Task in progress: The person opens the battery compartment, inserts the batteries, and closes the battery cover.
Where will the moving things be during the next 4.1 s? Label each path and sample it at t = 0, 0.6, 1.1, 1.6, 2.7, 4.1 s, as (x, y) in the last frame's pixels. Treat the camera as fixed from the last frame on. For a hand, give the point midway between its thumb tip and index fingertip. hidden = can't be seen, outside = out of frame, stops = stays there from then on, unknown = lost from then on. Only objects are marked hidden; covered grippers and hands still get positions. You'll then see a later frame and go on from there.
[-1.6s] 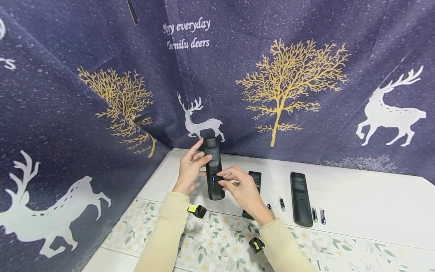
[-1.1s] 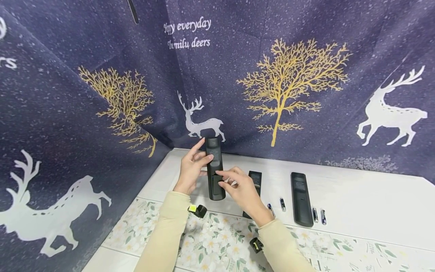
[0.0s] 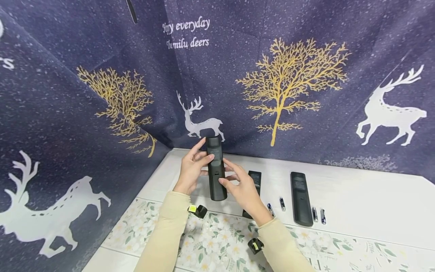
black rounded remote control: (216, 168) (217, 169) (217, 171) (218, 179) (220, 184) (220, 190)
black battery cover: (217, 182) (218, 183) (217, 185) (216, 192) (216, 197) (216, 201)
left hand: (208, 147) (209, 147) (209, 150) (209, 157) (209, 165) (209, 173)
right hand: (220, 170) (221, 170) (220, 172) (220, 178) (217, 190) (216, 196)

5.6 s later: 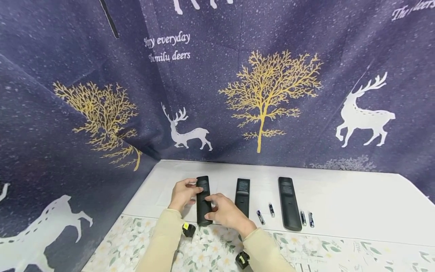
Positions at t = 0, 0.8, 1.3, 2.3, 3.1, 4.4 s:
black rounded remote control: (203, 201) (203, 203) (200, 192) stops
left hand: (198, 185) (207, 173) (222, 173) (235, 179) (237, 181) (238, 175)
right hand: (204, 209) (211, 201) (226, 196) (247, 191) (241, 197) (242, 203)

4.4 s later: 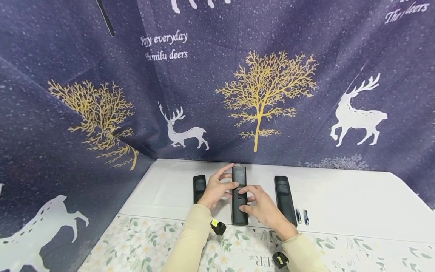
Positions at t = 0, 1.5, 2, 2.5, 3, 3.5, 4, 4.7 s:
black battery cover: (240, 209) (239, 205) (239, 204) (240, 204) (239, 203) (244, 196) (247, 190) (254, 194)
right hand: (238, 202) (239, 203) (238, 202) (238, 201) (238, 198) (244, 190) (249, 185) (257, 190)

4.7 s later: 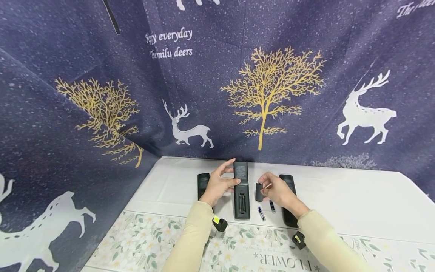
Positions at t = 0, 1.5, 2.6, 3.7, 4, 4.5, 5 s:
blue and silver battery: (262, 214) (262, 214) (261, 212) (263, 211) (258, 205) (249, 198) (245, 197)
right hand: (261, 189) (258, 193) (258, 216) (260, 211) (257, 204) (248, 196) (244, 194)

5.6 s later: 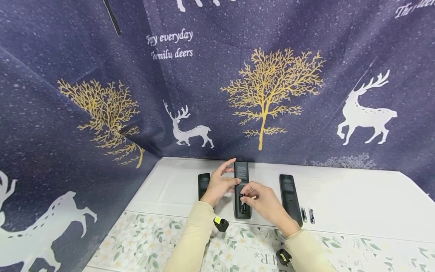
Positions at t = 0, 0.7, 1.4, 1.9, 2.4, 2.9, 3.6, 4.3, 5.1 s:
right hand: (241, 198) (240, 200) (248, 180) (246, 180) (246, 180) (246, 181) (245, 180) (246, 181) (250, 181)

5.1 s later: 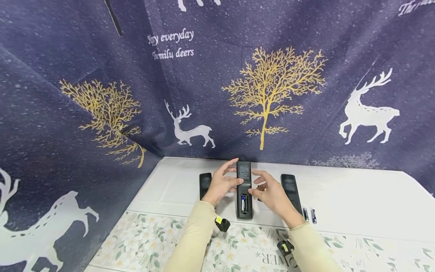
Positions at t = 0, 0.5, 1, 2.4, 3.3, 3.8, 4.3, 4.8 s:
blue and silver battery: hidden (274, 207) (274, 207) (274, 208) (262, 195) (257, 197) (253, 199) (251, 200)
right hand: (251, 181) (261, 187) (266, 197) (271, 207) (261, 193) (256, 195) (253, 197) (252, 200)

